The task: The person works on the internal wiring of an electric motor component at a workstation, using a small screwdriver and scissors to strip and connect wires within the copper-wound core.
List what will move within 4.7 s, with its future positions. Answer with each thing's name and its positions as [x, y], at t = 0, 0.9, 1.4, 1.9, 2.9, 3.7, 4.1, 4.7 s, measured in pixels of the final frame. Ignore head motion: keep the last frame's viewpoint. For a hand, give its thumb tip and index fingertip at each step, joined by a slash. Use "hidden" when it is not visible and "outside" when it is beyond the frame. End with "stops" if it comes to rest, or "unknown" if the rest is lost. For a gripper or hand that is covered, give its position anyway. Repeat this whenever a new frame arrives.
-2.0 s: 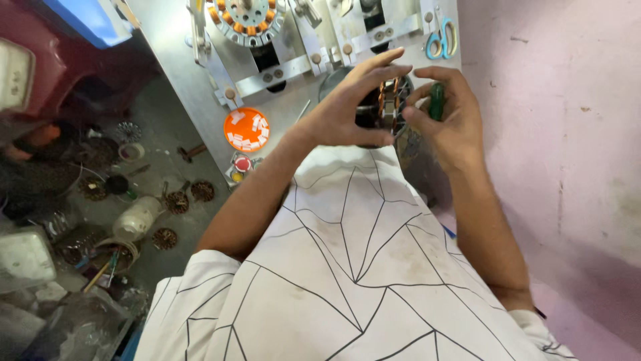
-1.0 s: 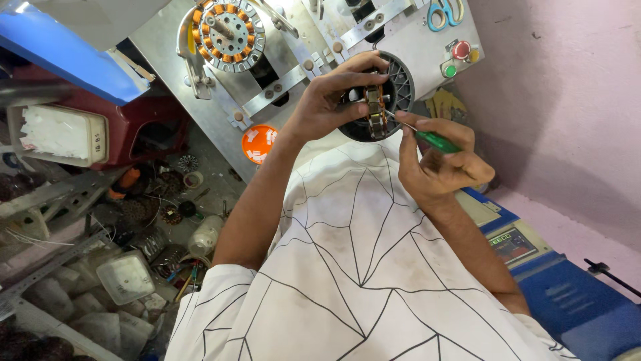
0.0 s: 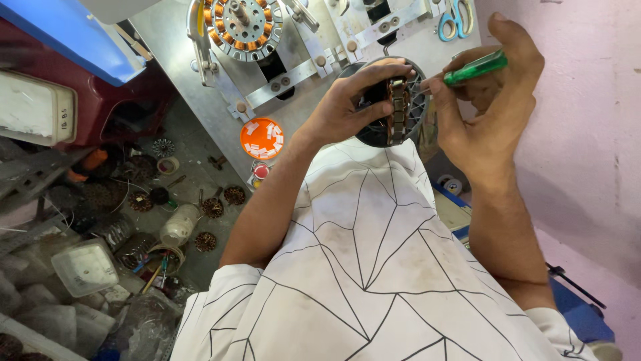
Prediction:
green-handled screwdriver: [464, 73] [532, 105] [445, 101] [457, 108] [438, 154] [440, 141] [430, 140] [425, 128]
small white insulation paper: hidden hidden hidden hidden [408, 147] [410, 116] [408, 114] [403, 116]
left hand: [393, 110]/[403, 70] [365, 103]/[358, 79] [286, 135]/[279, 127] [274, 130]/[272, 128] [399, 154]/[401, 141] [395, 115]/[404, 78] [395, 119]/[408, 92] [392, 115]/[407, 94]
right hand: [431, 78]/[494, 32] [515, 89]/[555, 75] [423, 90]/[439, 83] [438, 98]/[449, 96] [414, 151]/[419, 144] [411, 122]/[423, 117] [407, 121]/[418, 118] [407, 122]/[414, 117]

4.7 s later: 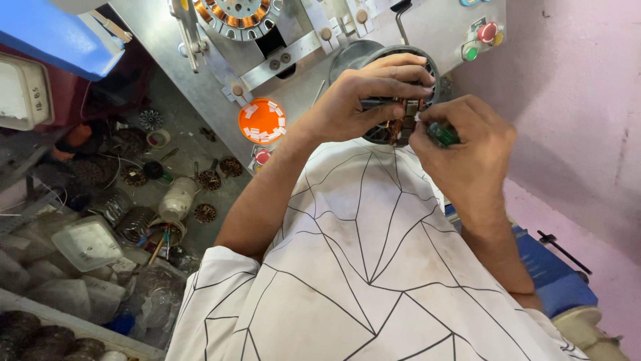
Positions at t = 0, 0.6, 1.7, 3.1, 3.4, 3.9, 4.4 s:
green-handled screwdriver: [441, 133] [460, 100] [493, 144] [477, 89] [484, 95] [493, 148] [417, 171]
copper-wound stator with shaft: [407, 113] [404, 111] [402, 109] [412, 108] [412, 107] [411, 108] [415, 94]
left hand: [405, 116]/[424, 94] [398, 136]/[420, 93] [409, 145]/[431, 63] [410, 113]/[426, 96] [410, 112]/[425, 97] [408, 107]/[425, 94] [410, 105]/[430, 103]
right hand: [421, 124]/[430, 120] [419, 116]/[427, 106] [466, 134]/[556, 140] [458, 98]/[525, 58] [461, 100]/[537, 69] [461, 132]/[556, 145] [405, 149]/[397, 156]

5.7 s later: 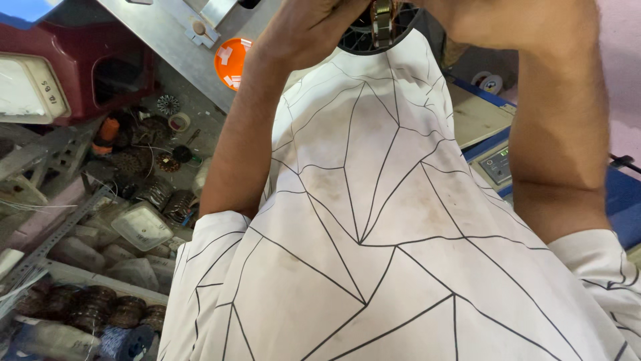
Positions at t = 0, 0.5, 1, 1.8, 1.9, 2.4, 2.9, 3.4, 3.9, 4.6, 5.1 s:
green-handled screwdriver: hidden hidden hidden outside outside [378, 53] outside [499, 16] [485, 37] [468, 37] [467, 29]
copper-wound stator with shaft: [382, 15] [388, 20] outside [366, 6] [364, 4] [345, 2] [337, 13] [339, 12] outside outside outside
left hand: outside/[361, 8] [379, 3]/[376, 6] outside [372, 13]/outside [368, 12]/outside outside [374, 8]/outside [350, 5]/outside outside [379, 0]/outside outside

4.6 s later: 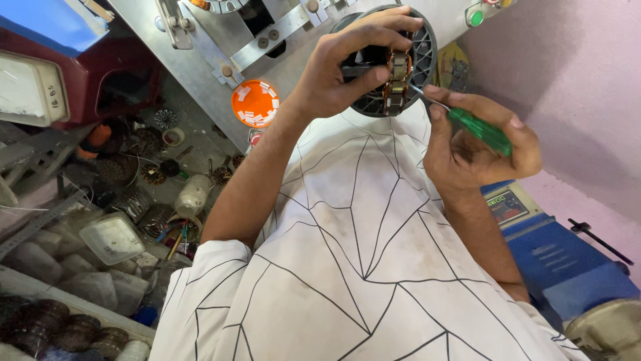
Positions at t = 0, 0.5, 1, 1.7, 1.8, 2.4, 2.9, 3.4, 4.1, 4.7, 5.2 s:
green-handled screwdriver: [463, 118] [463, 113] [440, 93] [478, 107] [473, 104] [490, 64] [494, 85] [447, 131] [507, 107] hidden hidden
copper-wound stator with shaft: [398, 72] [389, 79] [382, 79] [393, 78] [394, 78] [400, 73] [403, 72] [404, 83] [412, 60] stops
left hand: [393, 78]/[403, 48] [394, 76]/[399, 46] [387, 78]/[393, 44] [391, 78]/[401, 51] [394, 84]/[402, 52] [392, 82]/[404, 52] [393, 80]/[405, 46] [391, 95]/[407, 53] [285, 99]/[275, 92] [289, 124]/[285, 118] unknown
right hand: [436, 103]/[507, 117] [435, 97]/[521, 114] [408, 86]/[484, 71] [453, 92]/[548, 101] [447, 91]/[533, 99] [457, 67]/[546, 36] [464, 73]/[551, 65] [428, 113]/[482, 138] [461, 104]/[551, 82] [213, 48]/outside unknown

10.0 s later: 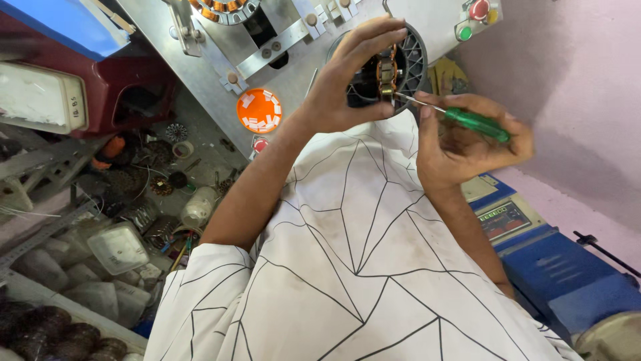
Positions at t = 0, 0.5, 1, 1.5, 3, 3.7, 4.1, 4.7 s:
green-handled screwdriver: [457, 116] [438, 121] [453, 76] [442, 97] [402, 145] [416, 125] [420, 120] [405, 116]
copper-wound stator with shaft: [387, 76] [386, 87] [378, 86] [376, 78] [376, 78] [376, 78] [370, 92] [366, 95]
small white insulation paper: hidden hidden hidden hidden [358, 126] [383, 110] [389, 93] [383, 90]
left hand: [394, 113]/[397, 37] [382, 104]/[397, 67] [376, 90]/[391, 64] [362, 68]/[359, 42] [351, 131]/[349, 120] [372, 115]/[371, 100] [371, 100]/[388, 65] [372, 95]/[387, 70]
right hand: [428, 103]/[496, 118] [411, 108]/[461, 121] [419, 76]/[487, 53] [415, 98]/[449, 81] [363, 126]/[367, 121] [393, 110]/[397, 104] [393, 99]/[401, 94] [386, 97]/[389, 91]

